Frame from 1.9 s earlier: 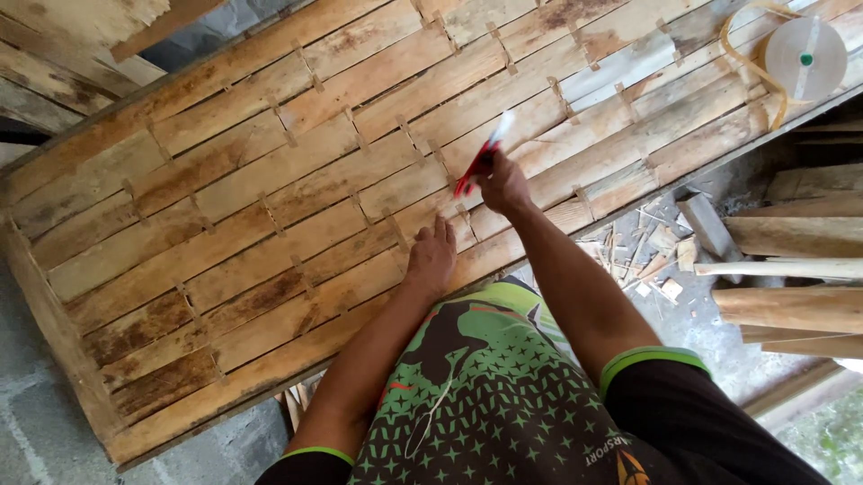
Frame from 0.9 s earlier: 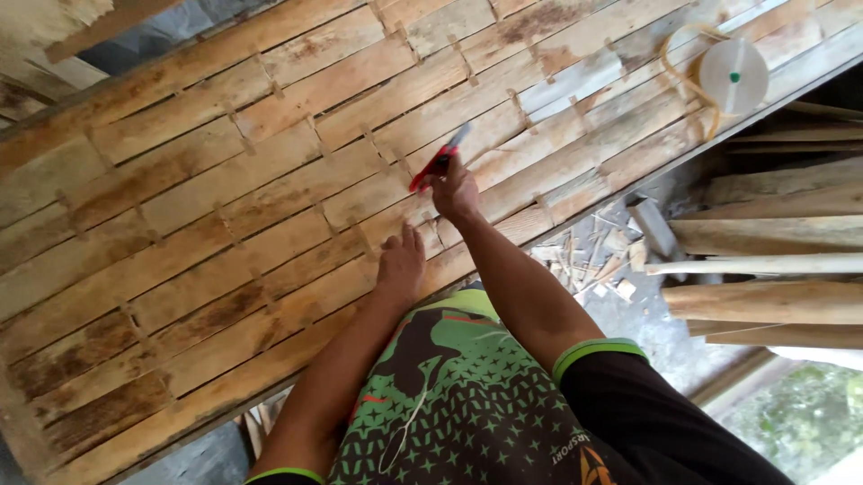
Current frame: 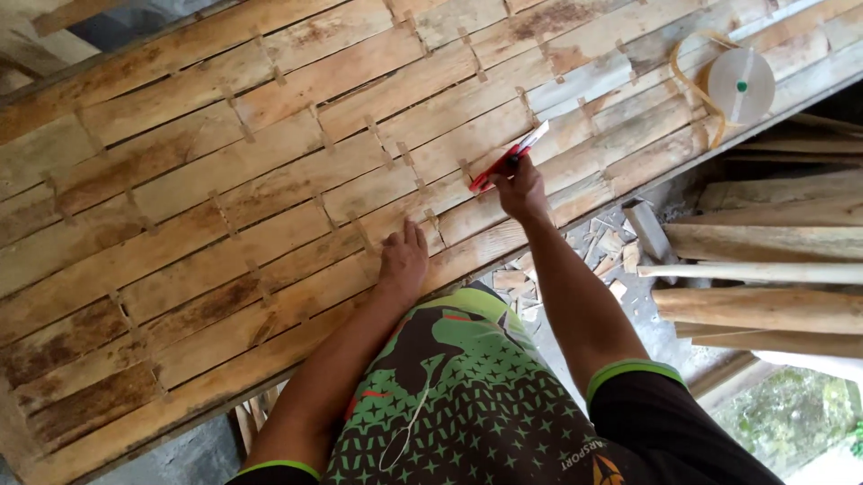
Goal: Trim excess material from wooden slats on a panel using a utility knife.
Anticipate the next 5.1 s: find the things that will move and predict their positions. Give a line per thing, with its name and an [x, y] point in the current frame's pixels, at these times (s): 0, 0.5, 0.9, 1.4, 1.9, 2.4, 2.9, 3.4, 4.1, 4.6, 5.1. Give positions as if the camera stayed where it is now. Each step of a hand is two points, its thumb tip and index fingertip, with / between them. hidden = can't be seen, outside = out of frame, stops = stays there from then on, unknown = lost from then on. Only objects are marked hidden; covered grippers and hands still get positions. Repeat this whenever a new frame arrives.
red utility knife: [508, 158] [506, 141] [498, 135] [502, 135] [510, 129] [501, 136] [514, 134] [513, 149] [531, 144] [456, 111] [448, 97]
left hand: [412, 254]/[414, 224] [417, 258]/[420, 228] [415, 258]/[420, 227] [422, 254]/[423, 224] [422, 253]/[426, 224] [423, 257]/[426, 224] [421, 254]/[424, 224] [426, 261]/[431, 226] [401, 277]/[381, 245] [364, 255]/[314, 235] [362, 253]/[316, 235]
right hand: [498, 171]/[509, 160] [485, 158]/[495, 146] [481, 153]/[494, 139] [491, 149]/[504, 137] [489, 148]/[503, 133] [491, 148]/[507, 132] [492, 153]/[507, 137] [500, 164]/[515, 148] [508, 154]/[521, 145] [444, 128]/[454, 110] [438, 117]/[449, 97]

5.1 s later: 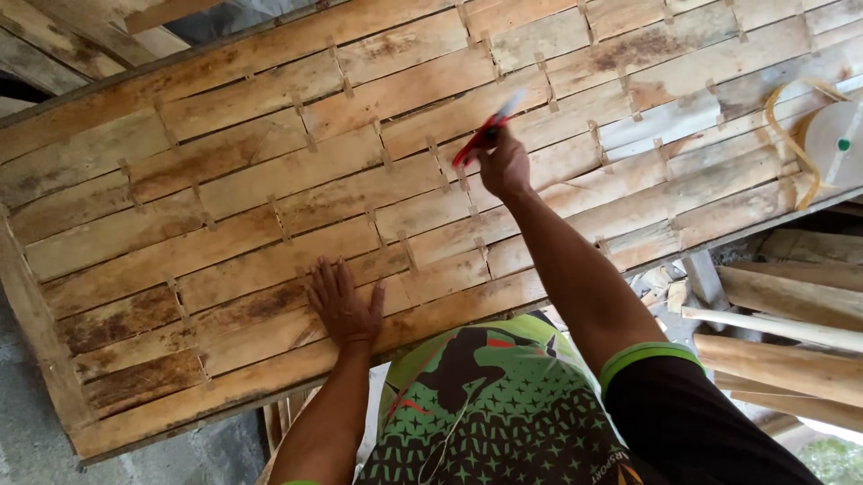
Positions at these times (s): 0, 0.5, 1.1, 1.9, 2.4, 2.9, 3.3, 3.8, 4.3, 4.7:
red utility knife: [487, 131] [487, 137] [495, 150] [470, 138] [467, 141] [459, 106] [454, 101] [465, 97] [469, 100] [474, 109]
right hand: [474, 149]/[488, 131] [479, 155]/[488, 138] [489, 168]/[494, 151] [464, 162]/[465, 146] [463, 164]/[468, 147] [451, 132]/[458, 109] [449, 118]/[458, 97] [449, 123]/[458, 107] [454, 124]/[466, 103] [458, 134]/[469, 117]

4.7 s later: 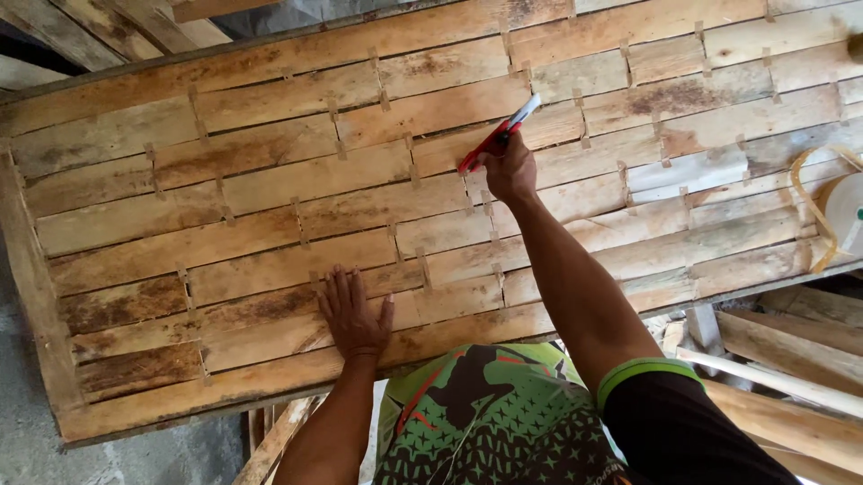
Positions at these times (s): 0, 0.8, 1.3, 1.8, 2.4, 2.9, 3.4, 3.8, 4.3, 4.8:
red utility knife: [499, 135] [512, 132] [442, 129] [436, 131] [444, 141] [408, 181] [394, 185] [403, 187] [419, 177] [413, 174]
left hand: [388, 294]/[352, 267] [389, 295]/[351, 267] [391, 296]/[353, 268] [390, 296]/[353, 269] [387, 296]/[356, 273] [375, 294]/[356, 291] [356, 282]/[337, 311] [350, 285]/[320, 304] stops
right hand: [480, 157]/[492, 142] [487, 149]/[498, 140] [433, 151]/[441, 134] [431, 149]/[443, 129] [440, 162]/[445, 140] [410, 205]/[408, 186] [396, 197]/[400, 180] [398, 202]/[408, 185] [402, 200]/[410, 183] [392, 194]/[409, 179]

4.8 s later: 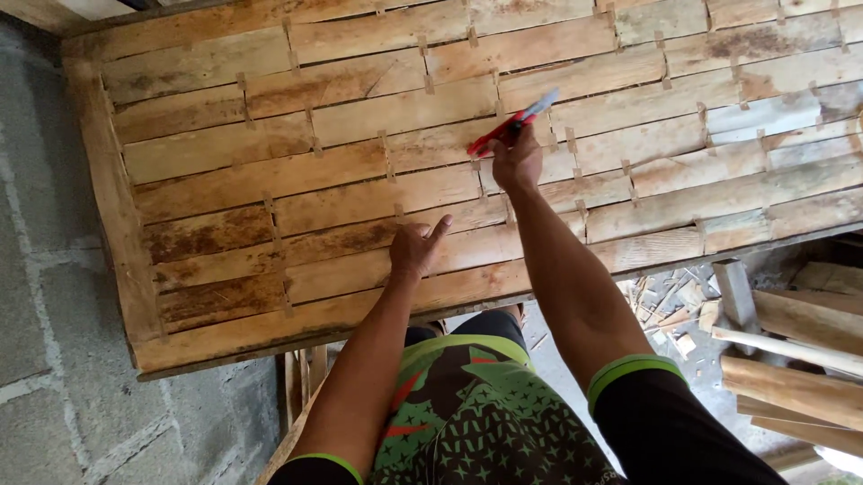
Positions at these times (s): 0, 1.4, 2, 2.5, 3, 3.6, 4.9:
red utility knife: [511, 125] [532, 199] [599, 266] [601, 240] [572, 243] [502, 218] [463, 208]
left hand: [451, 221]/[418, 248] [450, 245]/[427, 254] [477, 310]/[472, 269] [478, 328]/[462, 275] [462, 328]/[433, 279] [433, 274]/[412, 229] [432, 285]/[411, 235]
right hand: [488, 145]/[505, 131] [514, 219]/[525, 206] [575, 274]/[578, 270] [568, 242]/[577, 239] [549, 250]/[552, 246] [484, 234]/[486, 229] [453, 225]/[459, 217]

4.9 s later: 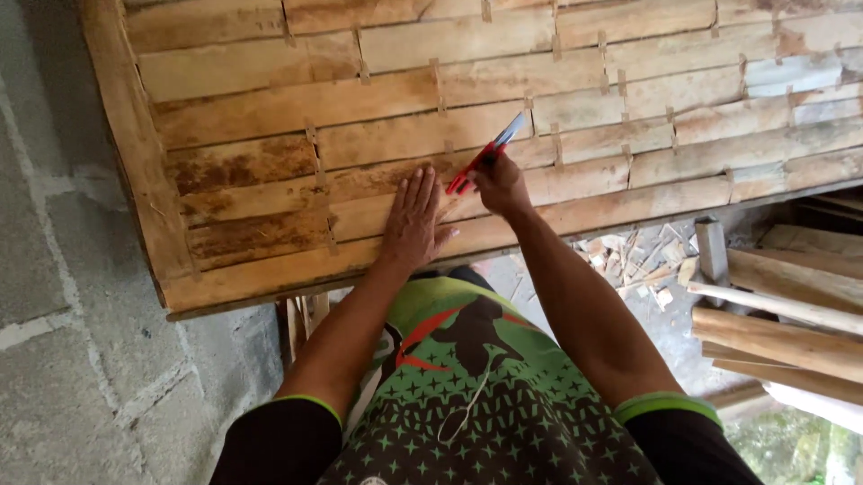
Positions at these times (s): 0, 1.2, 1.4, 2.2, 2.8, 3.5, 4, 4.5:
red utility knife: [485, 154] [512, 179] [527, 185] [526, 184] [525, 181] stops
left hand: [456, 232]/[436, 178] [454, 230]/[444, 181] [454, 230]/[434, 182] [458, 172]/[433, 124] [446, 197]/[441, 141] [450, 210]/[441, 166] [385, 205]/[336, 171] [364, 201]/[314, 158]
right hand: [474, 172]/[480, 164] [501, 195]/[503, 189] [509, 198]/[516, 193] [507, 195]/[513, 191] [507, 194]/[514, 188] [505, 189]/[512, 181] stops

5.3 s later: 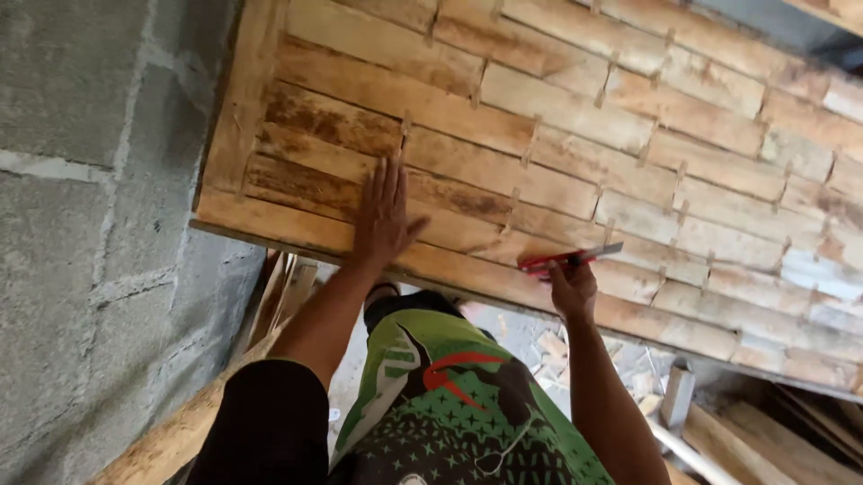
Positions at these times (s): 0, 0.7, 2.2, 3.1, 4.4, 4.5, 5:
red utility knife: [570, 259] [577, 249] [577, 248] [579, 250] [583, 245] stops
left hand: [430, 216]/[399, 166] [422, 264]/[388, 220] [406, 202]/[369, 160] [437, 151]/[409, 103] [410, 102]/[368, 52] [386, 104]/[346, 55] [261, 122]/[230, 110]
right hand: [552, 260]/[556, 258] [556, 256]/[560, 252] [560, 253]/[564, 249] [561, 252]/[562, 252] [568, 249]/[568, 248] stops

